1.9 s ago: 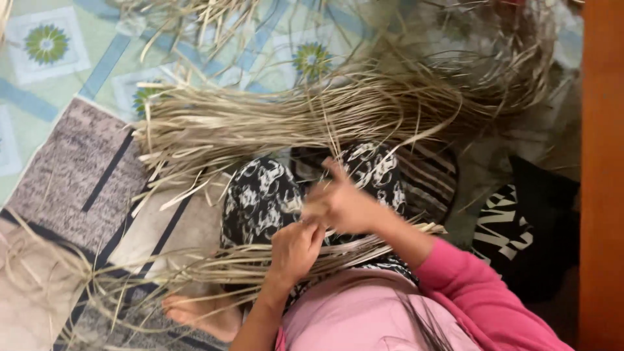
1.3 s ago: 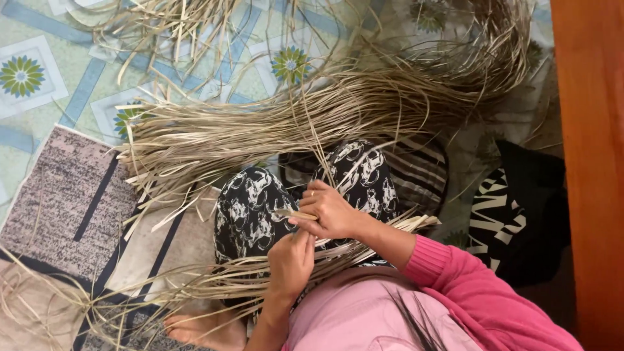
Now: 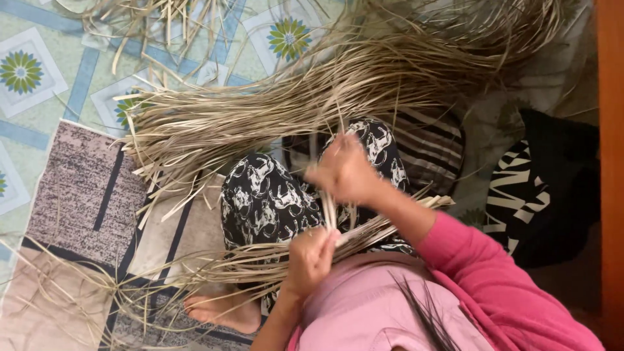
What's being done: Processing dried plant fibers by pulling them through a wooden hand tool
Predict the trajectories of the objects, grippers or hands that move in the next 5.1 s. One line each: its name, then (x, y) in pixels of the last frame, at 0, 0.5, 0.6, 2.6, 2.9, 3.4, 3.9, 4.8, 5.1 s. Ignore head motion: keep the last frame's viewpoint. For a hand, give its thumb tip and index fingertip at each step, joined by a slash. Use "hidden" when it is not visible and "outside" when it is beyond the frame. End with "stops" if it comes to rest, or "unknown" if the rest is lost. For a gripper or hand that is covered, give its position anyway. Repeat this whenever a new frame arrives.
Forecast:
flat wooden scraping tool: (318, 168) (311, 189) (298, 220) (419, 39) (327, 167) (312, 186) (392, 85) (606, 41) (323, 185)
small bunch of dried fiber strips: (330, 207) (289, 172) (293, 178) (330, 177) (317, 180) (318, 216) (303, 181) (333, 171) (319, 156)
left hand: (332, 237)/(333, 251) (288, 215)/(299, 222) (294, 220)/(304, 220) (324, 258)/(329, 278) (323, 227)/(332, 236) (331, 240)/(337, 245) (322, 232)/(334, 250) (330, 220)/(343, 236) (336, 214)/(349, 230)
right hand: (324, 162)/(324, 179) (310, 180)/(308, 188) (294, 220)/(303, 217) (400, 52)/(400, 65) (330, 169)/(299, 161) (308, 188)/(304, 195) (402, 100)/(385, 102) (605, 53)/(610, 25) (321, 201)/(328, 213)

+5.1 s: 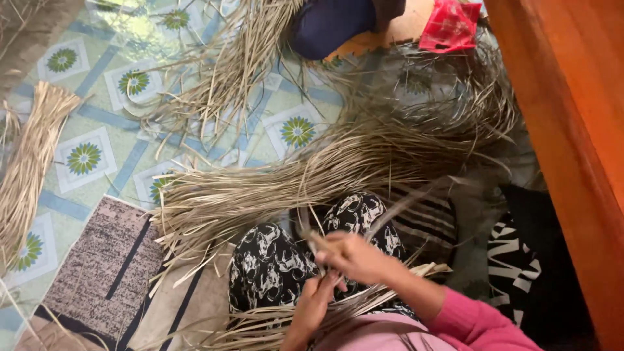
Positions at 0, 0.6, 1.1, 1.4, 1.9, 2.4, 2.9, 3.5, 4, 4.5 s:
flat wooden scraping tool: (320, 243) (317, 249) (343, 200) (381, 153) (296, 290) (436, 134) (354, 226) (293, 243) (304, 258) (328, 251)
small bunch of dried fiber strips: (317, 219) (318, 225) (331, 253) (331, 242) (318, 237) (345, 235) (317, 211) (363, 213) (371, 213) (389, 219)
left hand: (332, 272)/(346, 289) (324, 280)/(321, 288) (325, 301)/(336, 310) (302, 293)/(313, 310) (321, 299)/(323, 307) (292, 289)/(294, 280) (289, 253)/(296, 243) (313, 273)/(304, 259) (310, 280)/(310, 270) (328, 271)/(328, 273)
right hand: (317, 255)/(325, 268) (312, 260)/(328, 267) (338, 205)/(341, 216) (375, 163)/(379, 173) (296, 289)/(316, 284) (429, 141)/(443, 141) (358, 220)/(351, 231) (295, 248)/(306, 251) (307, 263)/(304, 257) (335, 260)/(347, 257)

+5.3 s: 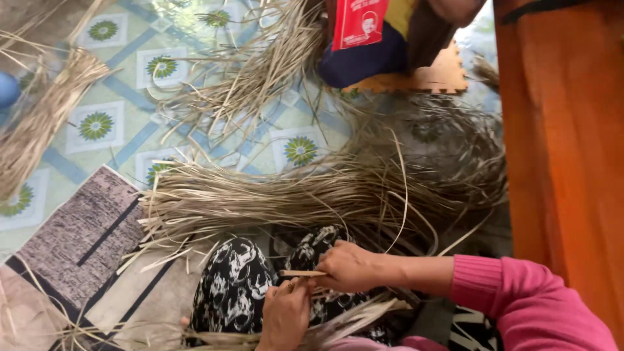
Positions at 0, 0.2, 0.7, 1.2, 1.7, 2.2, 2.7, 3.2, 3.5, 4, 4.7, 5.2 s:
flat wooden scraping tool: (304, 274) (307, 252) (287, 227) (292, 278) (289, 298) (297, 285) (344, 184) (337, 237) (441, 252) (298, 279) (303, 273) (334, 217)
small bunch of dried fiber strips: (390, 244) (391, 225) (368, 226) (376, 253) (370, 269) (358, 253) (334, 284) (312, 260) (322, 247) (320, 247) (311, 244) (335, 270)
left hand: (309, 290)/(311, 281) (310, 279)/(308, 276) (292, 256)/(295, 253) (292, 288)/(294, 285) (302, 314)/(296, 311) (310, 307)/(309, 305) (305, 337)/(312, 345) (299, 281)/(298, 284) (295, 283)/(295, 289) (304, 294)/(300, 291) (313, 293)/(318, 293) (329, 317)/(335, 332)
right hand: (310, 283)/(325, 278) (313, 262)/(308, 256) (291, 233)/(284, 222) (293, 283)/(302, 282) (289, 308)/(307, 306) (291, 296)/(308, 295) (340, 186)/(335, 167) (333, 240)/(328, 232) (332, 250)/(339, 230) (296, 290)/(310, 287) (300, 280)/(317, 284) (329, 220)/(324, 219)

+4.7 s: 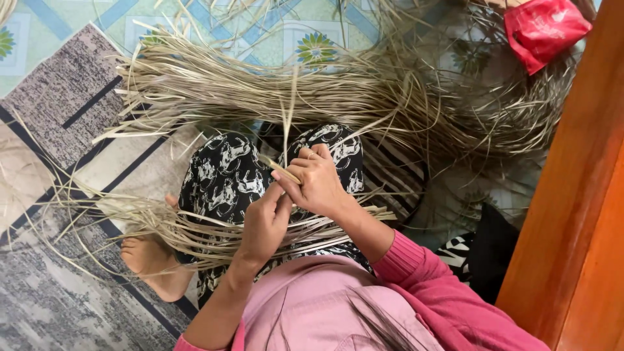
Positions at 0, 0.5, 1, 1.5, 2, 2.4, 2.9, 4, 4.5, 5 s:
flat wooden scraping tool: (281, 171) (334, 117) (433, 51) (279, 157) (284, 163) (326, 106) (452, 13) (256, 193) (328, 105) (322, 126)
small bunch of dried fiber strips: (297, 141) (320, 176) (301, 146) (295, 134) (293, 145) (313, 169) (322, 128) (315, 144) (310, 175) (364, 139)
left hand: (290, 197)/(296, 198) (301, 224)/(304, 239) (267, 194)/(273, 204) (281, 176)/(284, 182) (295, 192)/(303, 178) (296, 221)/(295, 237) (263, 191)/(268, 201) (283, 206)/(285, 214) (281, 207)/(278, 223) (287, 187)/(285, 195)
right hand: (275, 176)/(296, 187) (326, 118)/(321, 117) (419, 56)/(411, 84) (275, 167)/(290, 179) (280, 169)/(299, 180) (321, 109)/(324, 133) (454, 13)/(433, 23) (256, 196)/(278, 193) (320, 105)/(337, 123) unknown

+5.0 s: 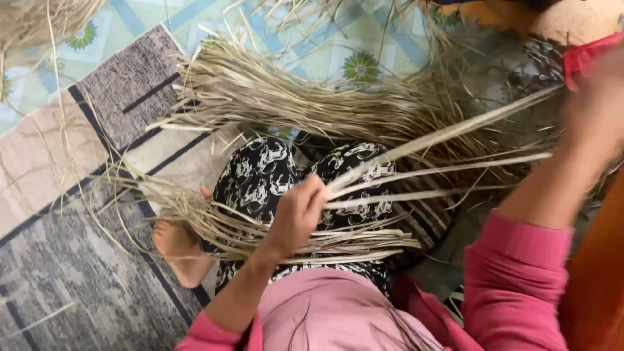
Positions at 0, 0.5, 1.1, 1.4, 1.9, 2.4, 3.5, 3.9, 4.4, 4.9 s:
flat wooden scraping tool: (368, 143) (359, 164) (310, 175) (311, 176) (330, 155) (418, 104) (317, 171) (299, 185) (313, 173) (350, 136)
small bunch of dried fiber strips: (409, 161) (331, 185) (375, 149) (372, 151) (381, 148) (367, 177) (370, 161) (353, 174) (345, 159) (340, 187)
left hand: (325, 197)/(323, 204) (320, 189)/(312, 199) (325, 205)/(322, 204) (320, 200)/(319, 199) (326, 197)/(331, 202) (318, 218)/(323, 226) (326, 201)/(323, 197) (321, 212)/(319, 204) (319, 206)/(323, 209) (331, 214)/(329, 223)

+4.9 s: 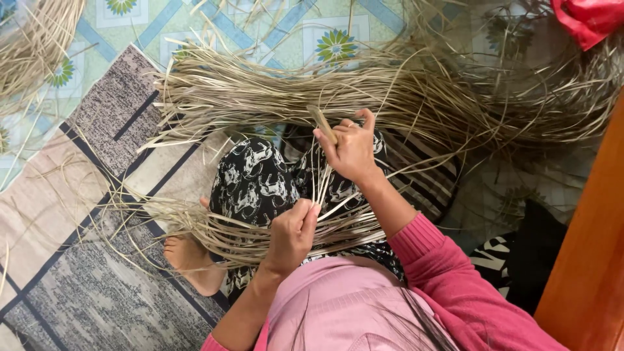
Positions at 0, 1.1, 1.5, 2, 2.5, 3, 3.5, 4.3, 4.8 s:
flat wooden scraping tool: (324, 127) (298, 160) (293, 169) (384, 81) (345, 112) (316, 137) (346, 130) (430, 65) (308, 159)
small bunch of dried fiber strips: (323, 180) (363, 139) (359, 151) (333, 171) (326, 168) (314, 181) (330, 182) (358, 201) (327, 139)
left hand: (318, 210)/(317, 219) (303, 196)/(304, 201) (298, 203)/(305, 213) (297, 238)/(297, 255) (300, 198)/(295, 211) (306, 208)/(308, 218) (308, 206)/(309, 217) (307, 245)/(305, 263) (304, 190)/(305, 197)
right hand: (316, 133)/(330, 148) (297, 173)/(314, 182) (284, 177)/(300, 181) (372, 84)/(383, 52) (353, 127)/(338, 103) (310, 142)/(325, 140) (361, 133)/(348, 142) (412, 72)/(415, 97) (300, 171)/(321, 185)

